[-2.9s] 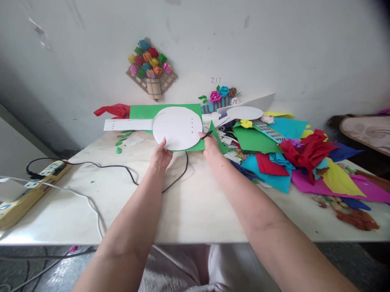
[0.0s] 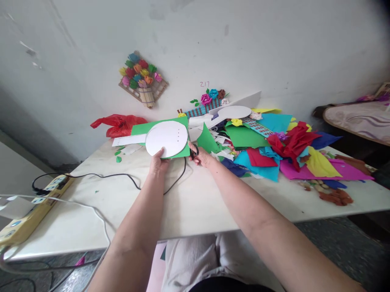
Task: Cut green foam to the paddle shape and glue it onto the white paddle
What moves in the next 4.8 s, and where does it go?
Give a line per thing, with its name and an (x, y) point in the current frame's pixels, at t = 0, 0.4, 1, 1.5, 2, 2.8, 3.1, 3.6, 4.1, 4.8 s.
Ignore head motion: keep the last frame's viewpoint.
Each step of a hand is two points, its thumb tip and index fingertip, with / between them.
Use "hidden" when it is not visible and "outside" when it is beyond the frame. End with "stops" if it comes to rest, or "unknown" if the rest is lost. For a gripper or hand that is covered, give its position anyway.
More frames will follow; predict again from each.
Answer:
green foam sheet: (144, 129) (144, 130) (145, 130) (149, 130) (148, 130) (152, 127) (152, 127) (153, 130) (153, 121) (155, 122)

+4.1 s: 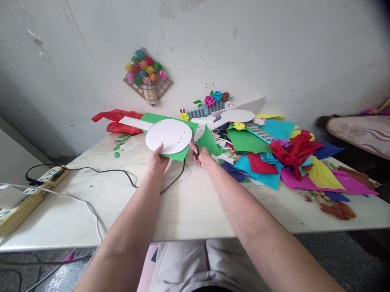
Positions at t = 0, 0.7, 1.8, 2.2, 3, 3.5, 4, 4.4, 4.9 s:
green foam sheet: (155, 118) (156, 119) (163, 116) (163, 114) (163, 115) (164, 116) (164, 117) (165, 117) (168, 118)
left hand: (164, 144)/(158, 137) (165, 149)/(158, 140) (166, 150)/(161, 141) (166, 150)/(162, 141) (165, 150)/(163, 141) stops

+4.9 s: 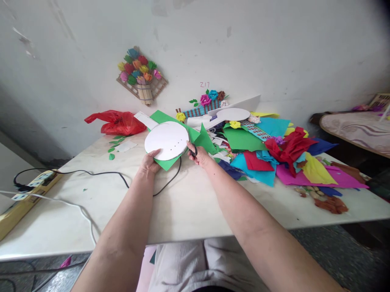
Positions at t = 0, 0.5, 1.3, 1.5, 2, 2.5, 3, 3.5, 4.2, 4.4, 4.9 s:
white paddle cutout: (165, 140) (165, 140) (166, 140) (165, 139) (163, 137) (162, 136) (163, 136) (167, 136) (173, 125) stops
green foam sheet: (163, 118) (163, 118) (169, 117) (165, 115) (161, 114) (159, 113) (161, 113) (166, 110) (179, 98) (184, 99) (187, 103)
left hand: (161, 152)/(159, 144) (161, 152)/(159, 143) (160, 152)/(159, 144) (160, 152)/(158, 143) (160, 151)/(156, 142) (160, 150)/(154, 141) (160, 150)/(155, 142) (162, 149)/(157, 140) (163, 144)/(166, 138) (170, 145)/(171, 139) (176, 144)/(177, 140)

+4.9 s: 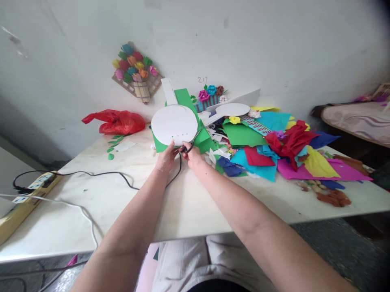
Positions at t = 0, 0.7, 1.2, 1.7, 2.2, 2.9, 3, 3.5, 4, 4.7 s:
white paddle cutout: (174, 123) (165, 126) (168, 128) (166, 126) (162, 124) (168, 128) stops
green foam sheet: (184, 99) (176, 101) (179, 104) (176, 100) (173, 97) (180, 104) stops
left hand: (175, 141)/(175, 138) (166, 145)/(163, 140) (167, 146)/(165, 142) (166, 146)/(164, 142) (166, 145)/(162, 139) (167, 146)/(163, 140) (166, 146)/(162, 140) (167, 147)/(163, 143) (168, 147)/(164, 141) (170, 147)/(167, 141)
right hand: (182, 140)/(183, 146) (183, 138)/(180, 152) (186, 136)/(182, 150) (181, 137)/(181, 149) (180, 143)/(188, 145) (184, 139)/(185, 147) (185, 139)/(187, 147) (189, 136)/(188, 144) stops

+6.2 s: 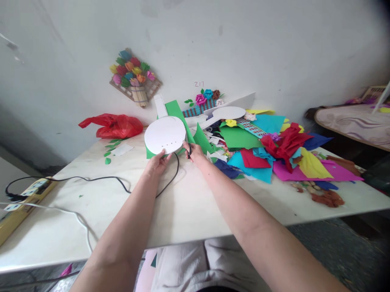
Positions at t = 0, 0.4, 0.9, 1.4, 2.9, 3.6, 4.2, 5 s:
green foam sheet: (175, 111) (176, 113) (181, 114) (180, 116) (181, 118) (184, 119) (185, 121) (185, 124)

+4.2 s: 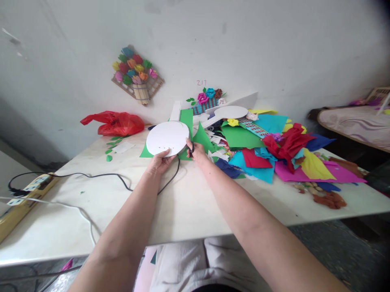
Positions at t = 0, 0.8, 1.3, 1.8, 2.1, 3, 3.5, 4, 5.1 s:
right hand: (185, 137)/(188, 147) (178, 141)/(183, 150) (180, 141)/(183, 150) (185, 138)/(184, 148) (186, 137)/(184, 147) stops

